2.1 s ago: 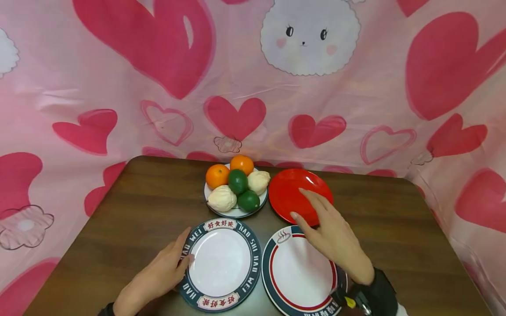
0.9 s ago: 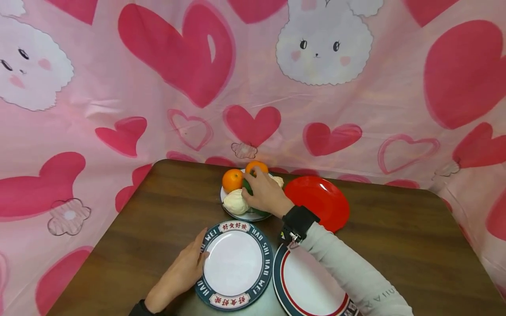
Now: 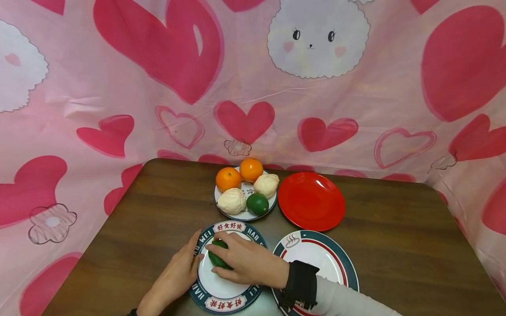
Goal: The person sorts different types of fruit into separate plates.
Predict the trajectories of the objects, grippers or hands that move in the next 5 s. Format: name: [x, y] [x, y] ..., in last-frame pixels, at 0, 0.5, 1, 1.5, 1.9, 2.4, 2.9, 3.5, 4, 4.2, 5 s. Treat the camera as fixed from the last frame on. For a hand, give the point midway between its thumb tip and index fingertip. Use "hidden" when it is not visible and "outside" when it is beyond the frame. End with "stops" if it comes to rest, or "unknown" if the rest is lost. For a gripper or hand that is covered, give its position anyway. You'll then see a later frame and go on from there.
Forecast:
green lime: [257, 204] [257, 204] [257, 204] [253, 204] [250, 215] [233, 240] [233, 248] [239, 243] stops
left hand: [198, 246] [197, 246] [197, 245] [197, 245] [197, 245] [197, 246] [197, 247] [197, 247] [197, 246] [198, 246] [235, 198]
right hand: [205, 261] [202, 263] [237, 207] [244, 207] [237, 218] [222, 249] [221, 257] [302, 250] [346, 275] [347, 271] [341, 274]

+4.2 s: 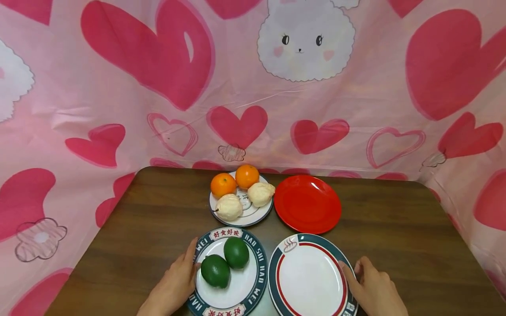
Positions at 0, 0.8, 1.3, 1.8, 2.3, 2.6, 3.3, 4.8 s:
pale yellow pear: [229, 207] [229, 207] [240, 210] [254, 213] [310, 254] [323, 286] [319, 280] [308, 278]
left hand: [195, 255] [231, 203] [238, 211] [254, 214] [315, 260] [328, 299] [326, 278] [264, 197]

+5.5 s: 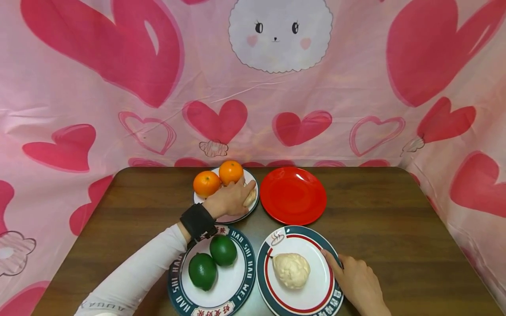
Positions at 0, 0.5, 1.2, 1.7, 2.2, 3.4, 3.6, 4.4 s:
pale yellow pear: [249, 197] [269, 204] [314, 241] [326, 262] [327, 270] [318, 263] stops
left hand: [249, 198] [271, 211] [313, 247] [323, 272] [324, 284] [307, 262] [299, 258] [271, 206]
right hand: [328, 260] [329, 261] [326, 264] [333, 269] [332, 267] [330, 215] [320, 199] [315, 192]

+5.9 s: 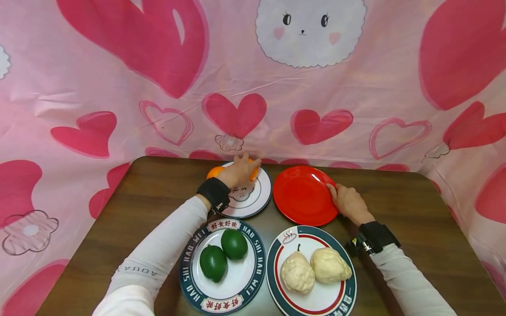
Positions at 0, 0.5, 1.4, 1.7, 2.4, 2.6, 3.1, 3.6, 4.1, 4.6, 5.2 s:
orange: [251, 170] [251, 169] [286, 175] [301, 182] [318, 200] [317, 201] stops
orange: [215, 174] [215, 174] [215, 174] [215, 174] [215, 174] [215, 174] [215, 174] [215, 174] [223, 177] [230, 180] [231, 180]
left hand: [256, 172] [256, 171] [292, 179] [309, 187] [323, 207] [322, 209] [313, 189] [259, 176] [232, 177] stops

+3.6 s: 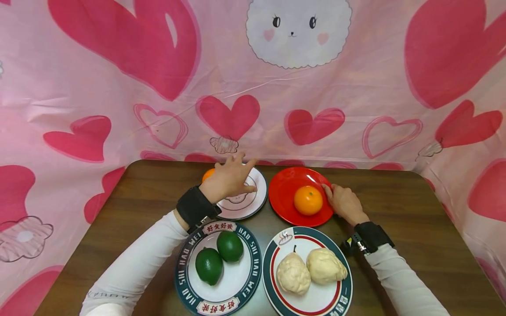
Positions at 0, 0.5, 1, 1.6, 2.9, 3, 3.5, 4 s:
orange: [210, 176] [218, 179] [224, 181] [225, 180] [265, 167] [270, 170] [289, 180] [292, 187]
left hand: [254, 176] [227, 178] [227, 182] [227, 181] [271, 171] [275, 172] [296, 181] [299, 191]

